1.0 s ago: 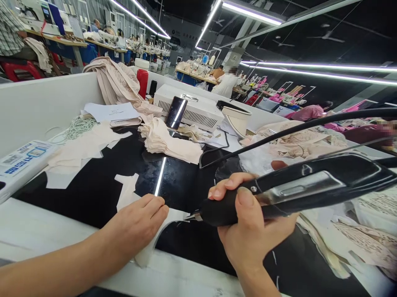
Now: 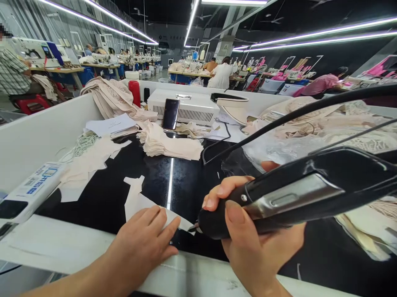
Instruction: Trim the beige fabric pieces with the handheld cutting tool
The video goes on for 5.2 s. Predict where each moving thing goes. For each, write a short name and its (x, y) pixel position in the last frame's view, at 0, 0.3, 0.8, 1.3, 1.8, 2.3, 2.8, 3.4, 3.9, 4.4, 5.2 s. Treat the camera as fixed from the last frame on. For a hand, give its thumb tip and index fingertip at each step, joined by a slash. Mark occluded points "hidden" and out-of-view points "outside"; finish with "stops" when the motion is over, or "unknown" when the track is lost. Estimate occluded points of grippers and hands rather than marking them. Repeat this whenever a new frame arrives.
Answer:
black handheld cutting tool: (292, 196) (278, 184) (237, 163) (224, 159) (234, 171) (224, 164) (218, 162) (243, 149) (293, 188) (270, 187) (274, 188)
beige fabric piece: (152, 212) (150, 212) (151, 212) (149, 211) (151, 213) (153, 214) (152, 213) (159, 212) (161, 207) (158, 208) (153, 210)
left hand: (175, 246)/(177, 220) (180, 256)/(179, 221) (182, 254)/(179, 219) (179, 254)/(178, 221) (168, 254)/(169, 225) (169, 257)/(169, 226) (168, 254)/(170, 227) (140, 218)/(160, 212) (154, 216)/(158, 210) (152, 218)/(153, 216) (169, 237)/(182, 229)
right hand: (225, 193)/(266, 163) (221, 181)/(259, 153) (198, 167)/(221, 155) (185, 165)/(213, 155) (180, 179)/(216, 158) (184, 173)/(211, 160) (175, 170)/(204, 158) (194, 162)/(224, 150) (232, 194)/(250, 184) (212, 192)/(239, 177) (225, 197)/(245, 172)

